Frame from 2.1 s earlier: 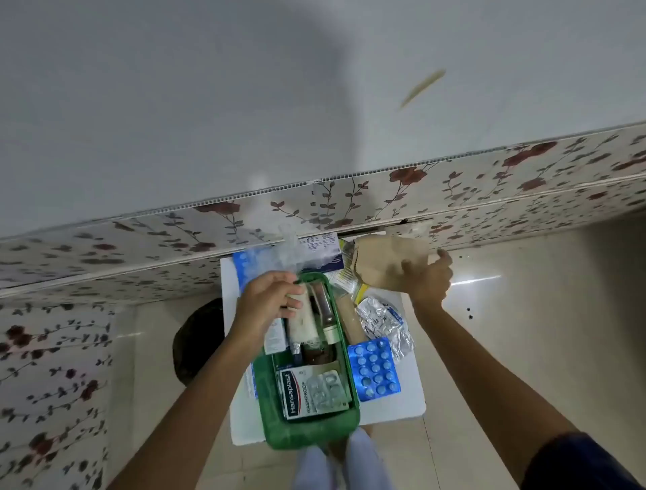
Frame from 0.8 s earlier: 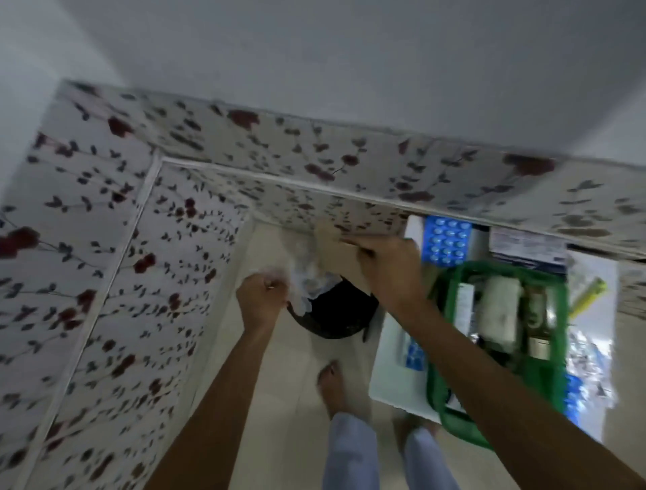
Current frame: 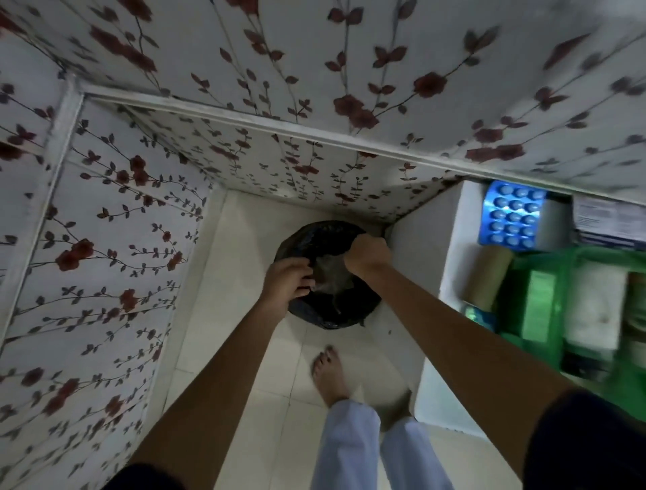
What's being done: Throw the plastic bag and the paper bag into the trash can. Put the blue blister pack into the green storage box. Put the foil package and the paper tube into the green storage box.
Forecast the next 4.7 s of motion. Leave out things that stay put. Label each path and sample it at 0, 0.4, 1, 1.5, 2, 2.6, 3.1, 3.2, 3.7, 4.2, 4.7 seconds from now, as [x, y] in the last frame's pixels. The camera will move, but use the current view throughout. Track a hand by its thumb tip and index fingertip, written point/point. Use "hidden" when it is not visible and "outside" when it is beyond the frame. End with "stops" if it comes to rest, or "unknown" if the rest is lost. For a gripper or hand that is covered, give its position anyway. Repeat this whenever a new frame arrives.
narrow blue and white blister strip: [478, 317] [478, 317] [478, 317] [480, 351] outside outside outside stops
left hand: [308, 270]/[310, 263] [425, 296]/[438, 284] [479, 345]/[447, 330] [477, 351]/[461, 350] [635, 426]/[630, 411] [631, 374]/[627, 359] outside outside outside [628, 340]/[641, 328] [486, 283]/[471, 276]
right hand: [353, 253]/[355, 262] [517, 325]/[504, 320] outside [645, 418]/outside outside outside outside outside outside outside outside

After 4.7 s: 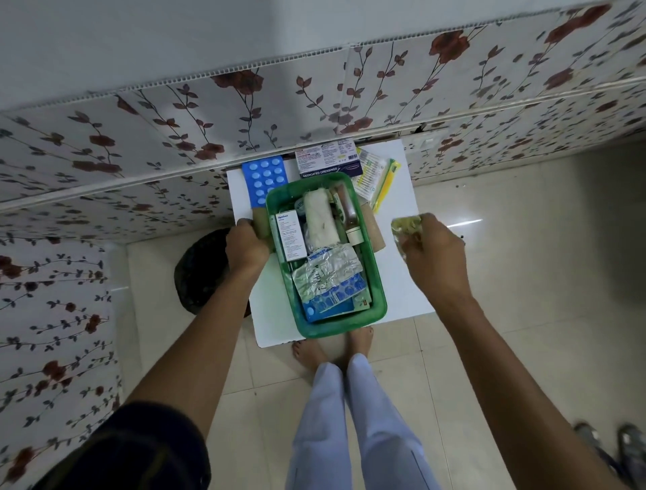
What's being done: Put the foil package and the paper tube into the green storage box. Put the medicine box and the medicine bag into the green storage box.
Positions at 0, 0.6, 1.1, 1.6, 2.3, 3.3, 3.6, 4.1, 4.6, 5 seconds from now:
brown paper tube: [261, 224] [333, 272] [323, 299] [336, 306] [341, 310] stops
brown paper tube: [372, 226] [372, 226] [369, 216] [403, 230] [310, 276] [303, 286] stops
white and navy medicine box: [328, 160] [328, 160] [328, 160] [328, 160] [328, 160] [328, 160] [323, 157] [299, 162] [304, 221] [300, 220]
clear and yellow medicine bag: [376, 179] [376, 179] [376, 179] [376, 179] [376, 179] [376, 179] [376, 179] [365, 173] [376, 173] [396, 163]
left hand: [261, 235]/[258, 234] [322, 284]/[335, 253] [318, 233]/[325, 223] [319, 305]/[331, 286] [248, 227]/[262, 215] [267, 166]/[275, 157] [281, 158]/[287, 149] [285, 152]/[274, 138] [290, 210]/[292, 194] [291, 243]/[279, 235]
right hand: [410, 235]/[413, 226] [391, 232]/[385, 218] [366, 221]/[375, 218] [400, 230]/[408, 215] [303, 277]/[320, 253] [366, 152]/[373, 166] [337, 156]/[353, 158] [366, 149]/[375, 149] [381, 176]/[395, 162] [396, 167]/[415, 159]

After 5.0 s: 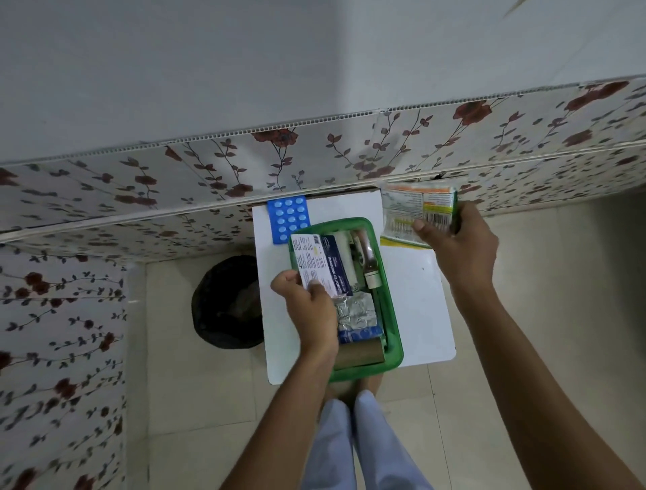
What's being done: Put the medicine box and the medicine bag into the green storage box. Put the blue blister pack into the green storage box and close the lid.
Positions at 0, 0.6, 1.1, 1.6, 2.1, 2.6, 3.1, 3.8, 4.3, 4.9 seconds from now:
brown paper tube: [358, 353] [358, 353] [358, 353] [358, 353] [358, 353] [358, 353] [358, 353] [358, 353] [358, 353] [334, 347]
brown paper tube: [319, 326] [319, 326] [319, 326] [319, 326] [319, 326] [319, 326] [319, 326] [319, 326] [319, 326] [289, 327]
white and navy medicine box: [321, 264] [318, 266] [308, 272] hidden hidden hidden hidden hidden hidden hidden
clear and yellow medicine bag: [418, 215] [386, 245] [355, 258] [324, 272] [320, 271] [327, 268] [327, 268] [327, 268] [327, 268] [286, 261]
blue blister pack: [289, 218] [289, 218] [289, 218] [289, 218] [289, 218] [284, 215] [260, 226] [346, 318] [348, 317] [325, 308]
green storage box: [345, 299] [345, 299] [345, 299] [345, 299] [345, 299] [345, 299] [345, 299] [345, 299] [339, 299] [306, 290]
left hand: [311, 285]/[300, 277] [339, 313]/[331, 266] [273, 273]/[284, 241] [282, 276]/[286, 255] [269, 255]/[273, 238] [287, 231]/[271, 231] [268, 238]/[253, 238] [284, 284]/[278, 264] [316, 312]/[306, 291] [266, 324]/[273, 296]
right hand: [417, 219]/[436, 211] [392, 241]/[404, 235] [372, 251]/[383, 232] [347, 302]/[337, 288] [337, 280]/[319, 263] [339, 201]/[329, 195] [347, 213]/[334, 208] [355, 312]/[366, 284] [359, 322]/[354, 301] [371, 295]/[388, 283]

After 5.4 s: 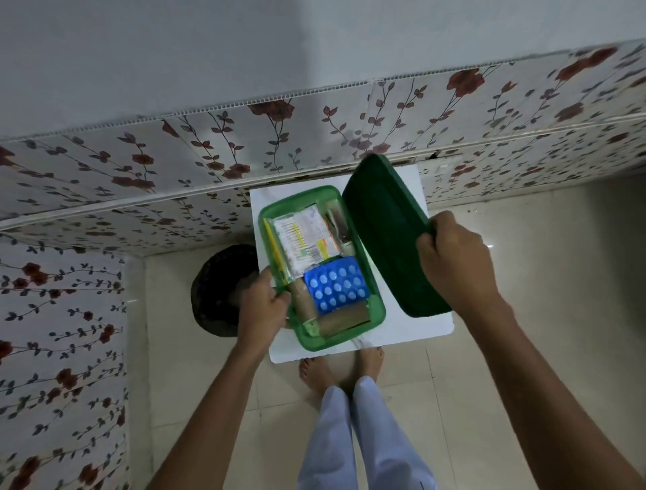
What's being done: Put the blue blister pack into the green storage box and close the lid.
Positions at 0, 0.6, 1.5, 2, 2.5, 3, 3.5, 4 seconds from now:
green storage box: [321, 268] [339, 264] [336, 260] [343, 259] [343, 258] [341, 259] stops
green lid with yellow label: [397, 235] [340, 255] [338, 258] [346, 258] [345, 258] [343, 257] [338, 255] [336, 257]
left hand: [284, 298]/[287, 270] [305, 250]/[298, 239] [312, 252]/[310, 253] [307, 240]/[305, 233] [297, 217]/[295, 219] [297, 212]/[295, 219] [289, 283]/[314, 288] [288, 287]/[313, 294]
right hand: [425, 230]/[429, 233] [345, 266]/[361, 221] [353, 256]/[369, 214] [354, 178]/[356, 197] [343, 172]/[352, 186] [354, 173]/[351, 191] [407, 251]/[388, 275] [401, 267]/[399, 271]

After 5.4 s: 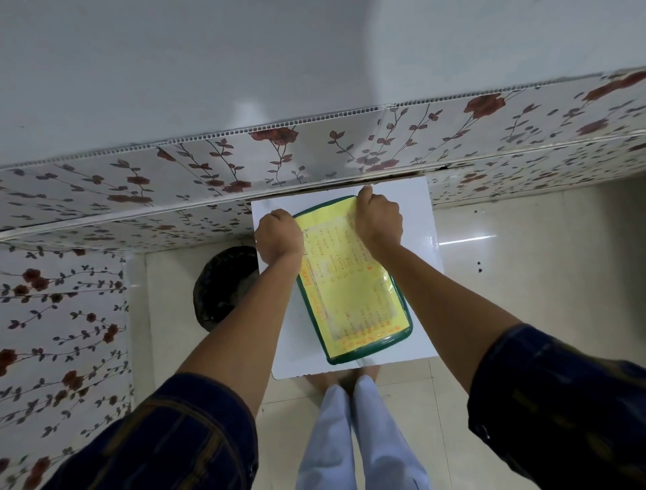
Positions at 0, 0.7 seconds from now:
left hand: [271, 214]/[279, 226] [319, 261]/[316, 251]
right hand: [361, 195]/[362, 202] [402, 281]/[385, 285]

